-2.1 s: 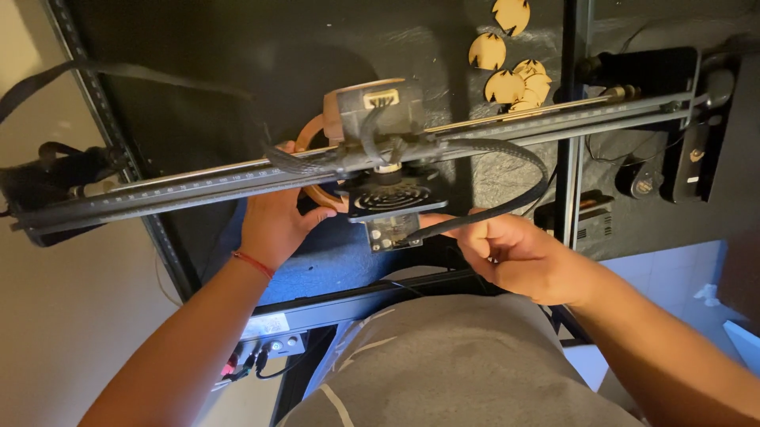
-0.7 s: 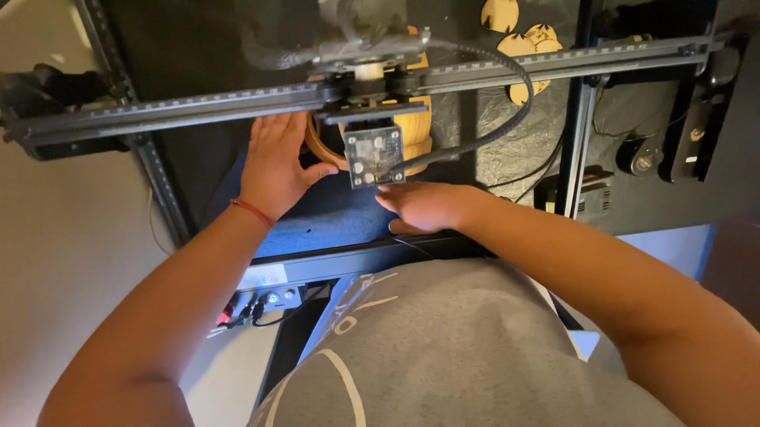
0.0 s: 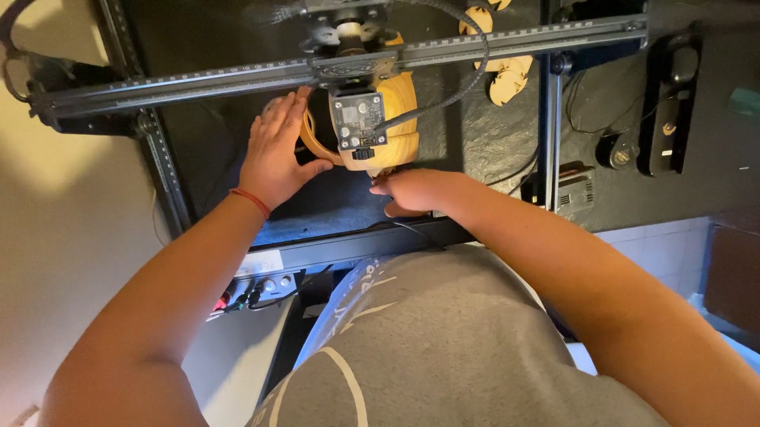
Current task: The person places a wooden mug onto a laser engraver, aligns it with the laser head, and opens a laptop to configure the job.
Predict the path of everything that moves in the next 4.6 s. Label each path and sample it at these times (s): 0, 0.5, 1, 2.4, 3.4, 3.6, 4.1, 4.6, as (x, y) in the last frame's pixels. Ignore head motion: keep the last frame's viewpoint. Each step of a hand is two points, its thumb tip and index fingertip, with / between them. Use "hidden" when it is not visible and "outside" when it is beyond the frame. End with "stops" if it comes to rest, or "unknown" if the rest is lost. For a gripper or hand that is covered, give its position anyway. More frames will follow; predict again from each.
laser head module: (359, 116) (359, 116) (359, 116) (382, 91) (384, 89) (384, 96) (386, 101) (396, 86)
left hand: (335, 164)/(304, 92) (332, 167)/(302, 99) (331, 163)/(301, 100) (384, 143)/(364, 67) (364, 132)/(344, 64) (339, 136)/(339, 91) (388, 145)/(361, 89) (399, 125)/(368, 86)
right hand: (387, 207)/(374, 187) (468, 218)/(443, 187) (569, 275)/(549, 228) (583, 318)/(579, 307) (574, 307)/(571, 290) (558, 308)/(559, 289) (561, 299)/(561, 281) (556, 299)/(556, 281)

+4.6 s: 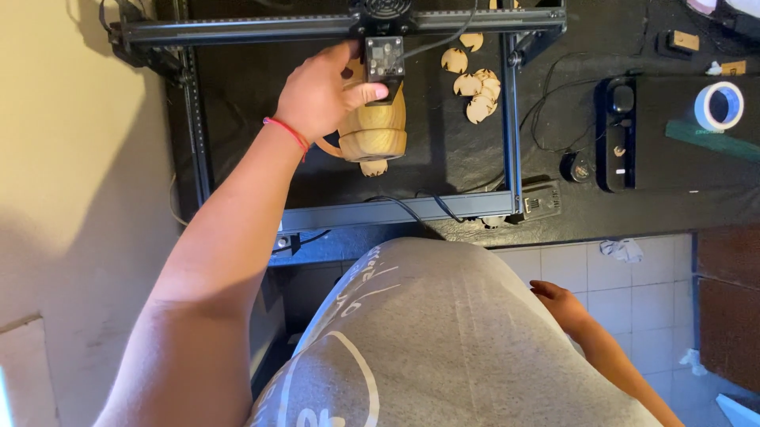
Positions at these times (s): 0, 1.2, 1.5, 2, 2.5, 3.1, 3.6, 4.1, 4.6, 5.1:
laser head module: (384, 58) (378, 60) (383, 61) (381, 65) (381, 69) (381, 71) (380, 69) (377, 69) (370, 70) (371, 89)
left hand: (385, 90)/(364, 67) (377, 91)/(360, 54) (383, 95)/(366, 57) (380, 96)/(363, 58) (380, 100)/(365, 64) (378, 103)/(360, 62) (378, 101)/(360, 60) (374, 101)/(357, 62) (381, 106)/(356, 66) unknown
right hand: (532, 296)/(532, 284) (529, 302)/(530, 292) (527, 300)/(527, 289) (529, 298)/(530, 289) (526, 293)/(526, 284) (531, 295)/(529, 284) (529, 293)/(527, 282) (528, 296)/(527, 286) (524, 299)/(523, 286) (599, 323)/(593, 312)

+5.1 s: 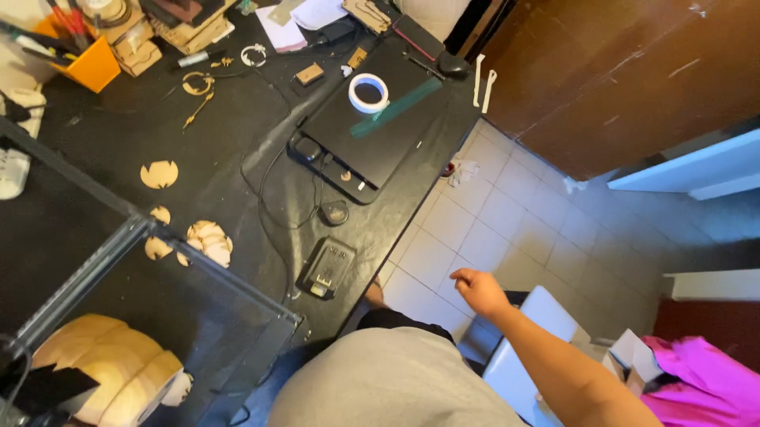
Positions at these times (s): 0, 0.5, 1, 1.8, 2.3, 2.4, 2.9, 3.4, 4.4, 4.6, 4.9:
white masking tape roll: (368, 94) (368, 94) (355, 44) (357, 18) stops
black Bangho laptop: (374, 119) (374, 119) (374, 119) (382, 110) (382, 105) (379, 108) (375, 124) stops
black laptop tray: (336, 172) (336, 172) (336, 172) (330, 178) (333, 176) (333, 181) (325, 201) stops
black rectangular charger: (328, 268) (328, 268) (328, 268) (328, 268) (328, 268) (328, 268) (328, 268) (335, 260) (245, 281) stops
small black tape measure: (334, 213) (334, 213) (334, 213) (334, 213) (334, 213) (334, 213) (334, 213) (334, 213) (334, 213) (309, 218) (315, 244)
right hand: (460, 283)/(451, 279) (426, 109)/(413, 104) (376, 52)/(382, 51) (424, 64)/(425, 57) (419, 63)/(422, 52) (419, 68)/(419, 54) (415, 87)/(414, 71) (433, 95)/(428, 75) (461, 109)/(449, 100) (457, 113)/(446, 99) (454, 115)/(441, 103)

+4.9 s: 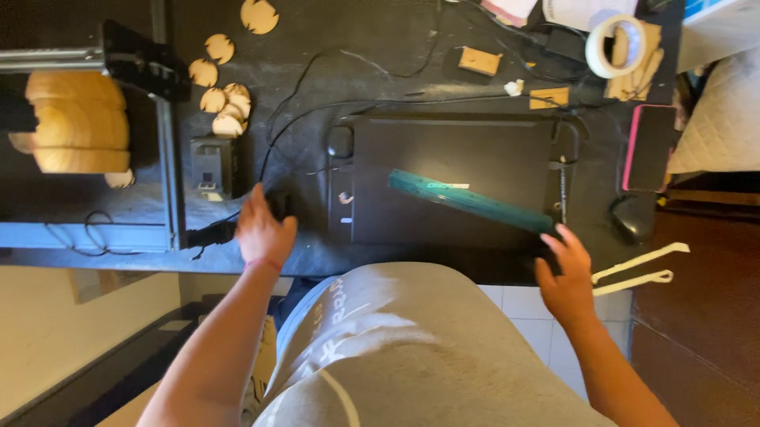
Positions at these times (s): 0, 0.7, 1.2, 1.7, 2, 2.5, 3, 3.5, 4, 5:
black Bangho laptop: (451, 181) (451, 181) (451, 181) (449, 181) (458, 173) (458, 155) (454, 150) (451, 151) (442, 154) (443, 158)
black laptop tray: (340, 184) (340, 184) (340, 184) (340, 184) (340, 184) (340, 184) (340, 184) (341, 184) (326, 191) (329, 195)
translucent green ruler: (471, 202) (477, 165) outside stops
left hand: (290, 222)/(259, 187) (395, 245)/(415, 229) (393, 241)/(423, 226) (391, 249)/(448, 245) (394, 226)/(459, 223) (408, 21)/outside (307, 106)/(321, 95) (350, 129)/(350, 113) (336, 129)/(333, 123) (331, 136)/(325, 123)
right hand: (541, 260)/(544, 236) (521, 228)/(519, 214) (534, 173)/(535, 169) (472, 275)/(465, 248) (474, 276)/(464, 245) (479, 277)/(467, 247) (529, 264)/(548, 238) (548, 243)/(568, 223) (555, 248)/(570, 223) (553, 259)/(567, 237)

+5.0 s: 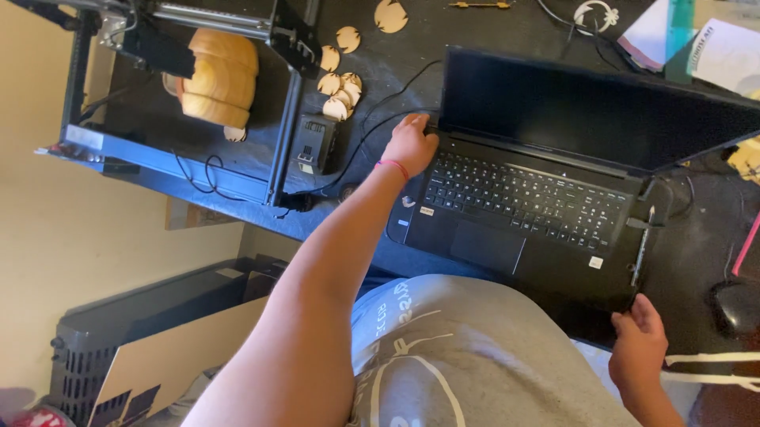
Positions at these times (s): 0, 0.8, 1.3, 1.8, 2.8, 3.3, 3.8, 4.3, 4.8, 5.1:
left hand: (430, 136)/(426, 123) (284, 313)/(277, 333) (218, 252)/(223, 261) (210, 240)/(214, 247) (201, 218)/(213, 219) (196, 221)/(206, 222) (189, 217)/(203, 219) stops
right hand: (619, 317)/(641, 300) (581, 316)/(589, 311) (429, 301)/(427, 318) (391, 339)/(392, 351) (358, 310)/(368, 311) (348, 312)/(356, 311) (354, 311)/(362, 310) (352, 315)/(357, 314) stops

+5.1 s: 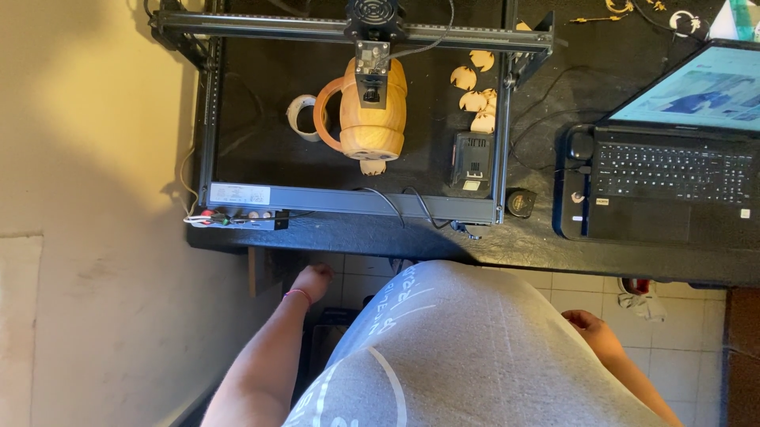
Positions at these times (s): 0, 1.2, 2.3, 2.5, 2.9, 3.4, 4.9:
left hand: (328, 274)/(336, 274) (352, 214)/(364, 211) (358, 201)/(371, 203) (350, 201)/(362, 201) (332, 199)/(344, 196) (300, 178)/(311, 169) (258, 156)/(265, 136)
right hand: (566, 322)/(559, 322) (571, 328)/(564, 317) (564, 332)/(561, 331) (561, 327)/(559, 325) (558, 327)/(558, 318) (558, 328)/(556, 317) (575, 267)/(569, 264)

